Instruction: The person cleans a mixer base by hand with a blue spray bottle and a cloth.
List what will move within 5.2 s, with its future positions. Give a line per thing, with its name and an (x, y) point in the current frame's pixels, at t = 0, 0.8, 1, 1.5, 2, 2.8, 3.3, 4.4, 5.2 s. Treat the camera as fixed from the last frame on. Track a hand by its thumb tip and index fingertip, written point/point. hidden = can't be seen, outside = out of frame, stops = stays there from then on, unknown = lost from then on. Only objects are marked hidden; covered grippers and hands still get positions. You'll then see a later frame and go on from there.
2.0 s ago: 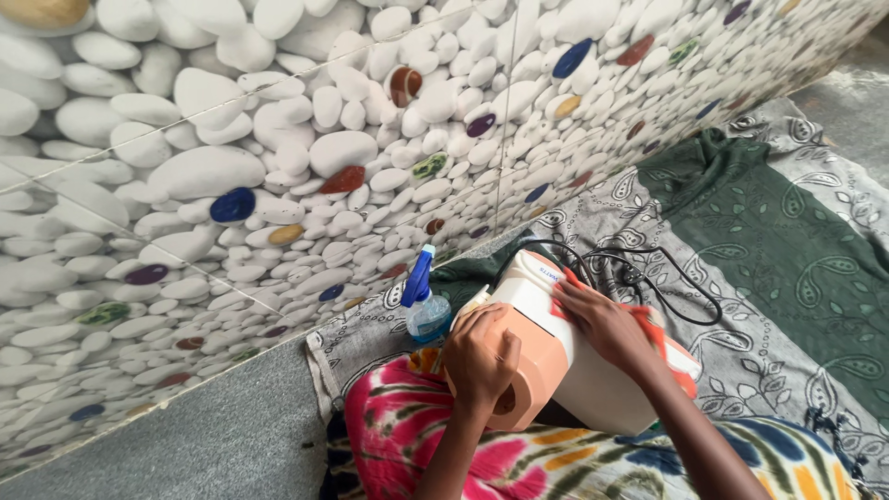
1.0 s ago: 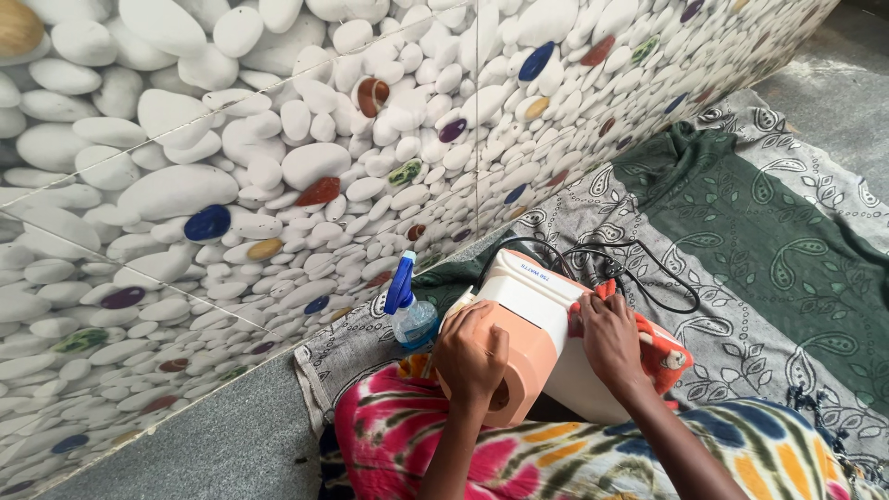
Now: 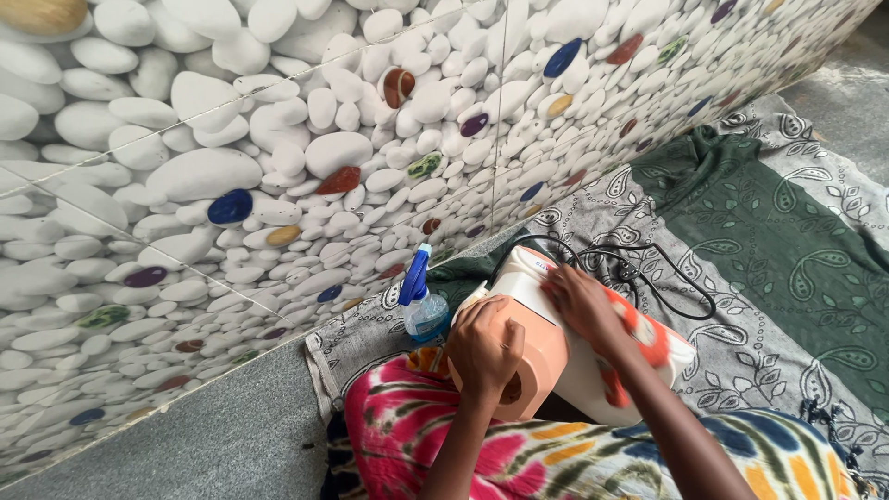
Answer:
orange patterned cloth: (632, 328) (613, 314) (594, 296) (588, 281) (621, 302) (591, 293) (593, 293) (631, 313) (620, 312)
right hand: (549, 287)/(553, 278) (529, 285)/(520, 272) (499, 276)/(502, 271) (501, 275)/(497, 270) (550, 296)/(540, 271) (518, 267)/(514, 264) (517, 261)/(526, 252) (581, 328)/(580, 313) (569, 311)/(575, 307)

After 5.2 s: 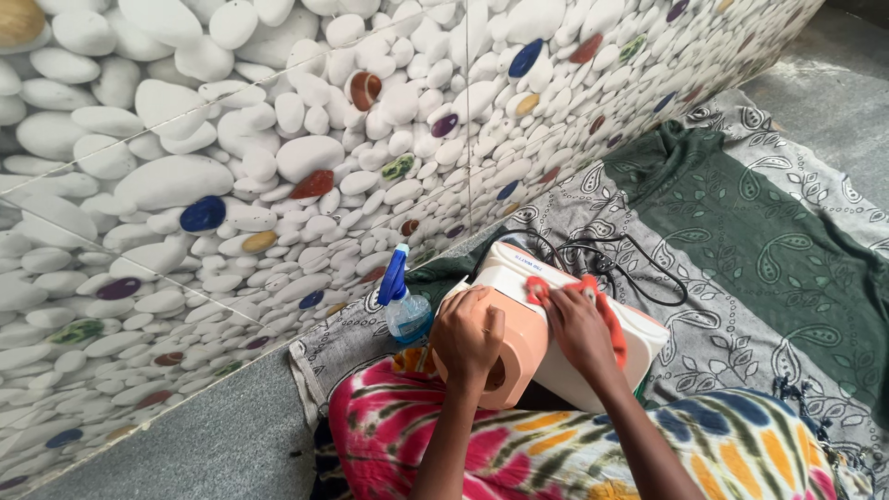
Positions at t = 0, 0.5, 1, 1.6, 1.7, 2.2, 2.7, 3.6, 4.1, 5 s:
orange patterned cloth: (594, 303) (519, 325) (495, 304) (548, 350) (554, 344) (565, 335) (525, 322) (556, 344) (555, 317) (561, 323)
left hand: (489, 305)/(486, 289) (478, 298)/(482, 286) (474, 301)/(463, 273) (471, 306)/(436, 271) (477, 304)/(440, 269) (517, 352)/(485, 285) (520, 346)/(489, 283) (517, 354)/(468, 268) (514, 365)/(466, 279) (524, 336)/(492, 279)
right hand: (546, 305)/(551, 300) (527, 344)/(523, 324) (505, 327)/(492, 309) (480, 314)/(464, 309) (475, 291)/(467, 291) (530, 279)/(515, 270) (538, 341)/(524, 323) (497, 297)/(483, 288) (488, 275)/(484, 270) (555, 343)/(560, 316)

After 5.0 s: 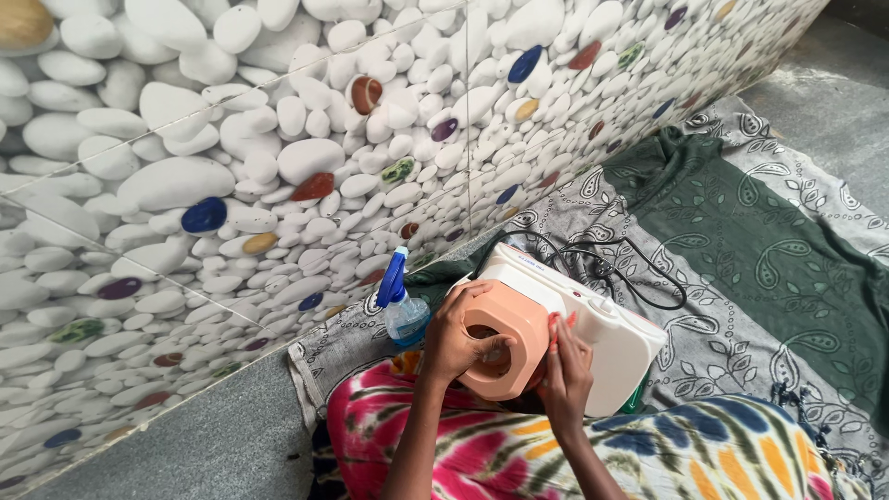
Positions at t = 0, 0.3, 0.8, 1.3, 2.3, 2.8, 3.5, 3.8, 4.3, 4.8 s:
orange patterned cloth: (558, 328) (537, 330) (557, 342) (561, 320) (563, 318) (544, 310) (476, 307) (489, 262) (559, 278) (554, 272)
left hand: (520, 342)/(488, 283) (522, 337)/(491, 280) (504, 302)/(488, 279) (504, 305)/(491, 281) (453, 309)/(463, 275) (471, 316)/(452, 276) (485, 322)/(453, 287) (496, 321)/(468, 284) (522, 312)/(478, 274) (531, 268)/(502, 244)
right hand: (552, 349)/(557, 322) (545, 350)/(539, 323) (562, 325)/(563, 300) (508, 265)/(500, 257) (518, 338)/(490, 314) (479, 327)/(461, 305) (484, 311)/(471, 305) (501, 268)/(490, 259) (563, 285)/(563, 273) (555, 311)/(556, 284)

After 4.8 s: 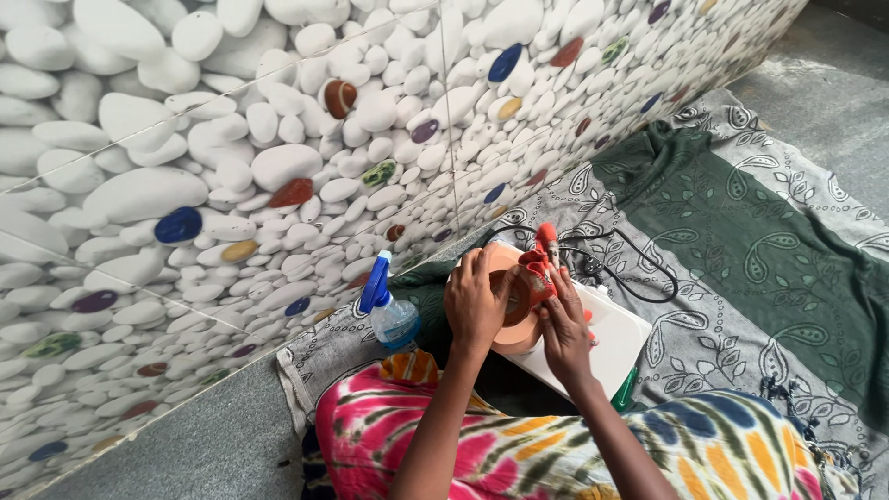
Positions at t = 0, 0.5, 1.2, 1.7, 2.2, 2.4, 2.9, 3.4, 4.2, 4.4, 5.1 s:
orange patterned cloth: (542, 271) (566, 296) (539, 257) (588, 277) (562, 291) (566, 304) (531, 318) (526, 318) (575, 316) (580, 291) (551, 257)
left hand: (518, 267)/(489, 244) (526, 243)/(511, 223) (503, 235)/(511, 224) (499, 242)/(509, 227) stops
right hand: (544, 310)/(544, 282) (535, 336)/(556, 302) (547, 271)/(549, 260) (525, 277)/(527, 278) (537, 257)/(542, 243) (538, 268)/(550, 254) (515, 251)/(521, 249) (515, 278)/(528, 266) (542, 263)/(551, 252) (531, 261)/(529, 247) (534, 270)/(539, 254)

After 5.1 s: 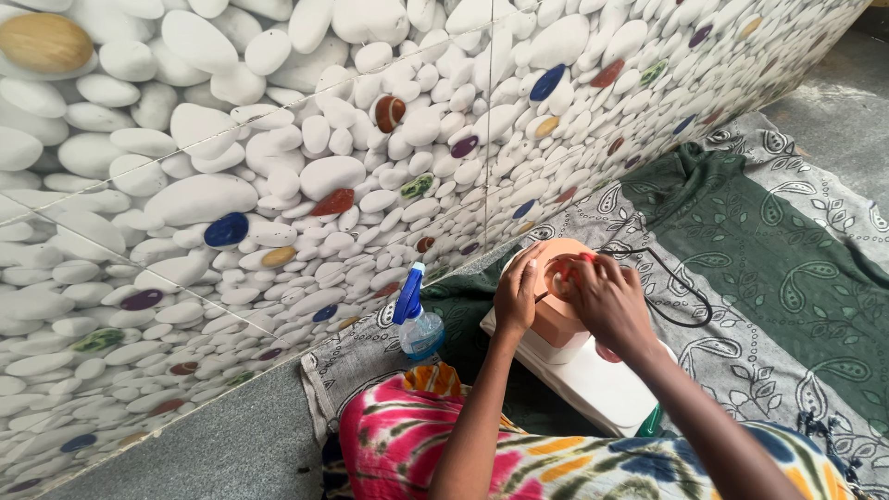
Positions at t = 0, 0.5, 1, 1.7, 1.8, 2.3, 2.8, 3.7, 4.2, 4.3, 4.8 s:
orange patterned cloth: (583, 275) (562, 301) (532, 305) (559, 346) (559, 340) (575, 335) (519, 306) (554, 336) (538, 298) (538, 300) (550, 315)
blue spray bottle: (418, 324) (418, 324) (418, 324) (431, 314) (440, 323) (454, 346) (429, 337) (422, 300) stops
left hand: (531, 260)/(542, 246) (531, 260)/(541, 245) (474, 332)/(472, 319) (457, 308)/(446, 278) (465, 325)/(461, 290) (493, 355)/(486, 338) (454, 325)/(445, 311) (432, 314)/(404, 291) (494, 318)/(482, 311) (493, 321)/(482, 317) (482, 322)/(499, 329)
right hand: (566, 287)/(570, 272) (554, 336)/(556, 314) (543, 339)/(531, 317) (584, 371)/(557, 353) (582, 371)/(563, 350) (589, 348)/(566, 334) (525, 323)/(500, 295) (579, 351)/(569, 337) (521, 305)/(553, 290) (520, 306)/(554, 295) (547, 306)/(562, 299)

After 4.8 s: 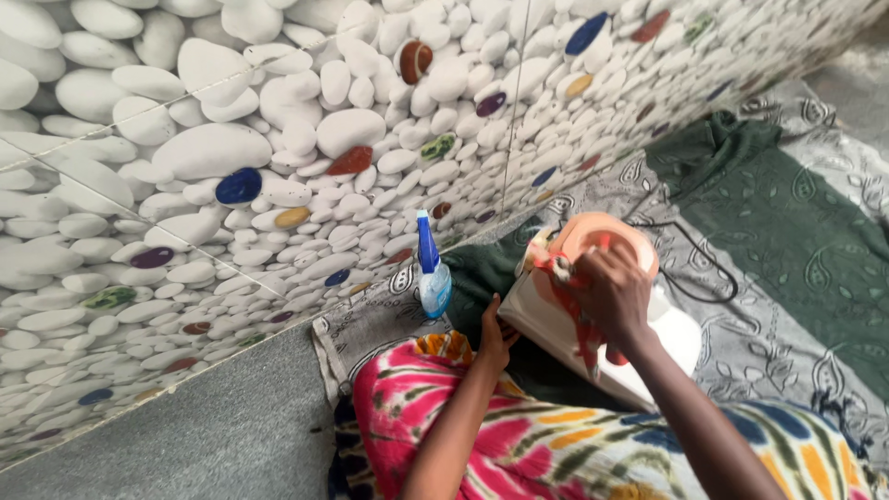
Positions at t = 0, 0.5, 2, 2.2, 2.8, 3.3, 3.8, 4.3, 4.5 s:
white and peach mixer base: (600, 311) (605, 314) (582, 343) (582, 340) (583, 336) (586, 337) (586, 335) (584, 327) (589, 333)
orange patterned cloth: (569, 292) (587, 279) (592, 270) (593, 270) (561, 295) (553, 278) (582, 330) (558, 272) (567, 299)
left hand: (494, 298)/(510, 305) (507, 307)/(517, 314) (536, 304)/(516, 280) (531, 304)/(517, 277) (536, 299)/(522, 274) (542, 309)/(520, 291) (544, 297)/(509, 269) stops
right hand: (566, 283)/(583, 276) (577, 282)/(610, 266) (580, 241)/(597, 237) (586, 242)/(596, 230) (557, 306)/(541, 282) (531, 255)/(527, 239) (544, 318)/(526, 305) (530, 240)/(531, 235) (529, 284)/(513, 266)

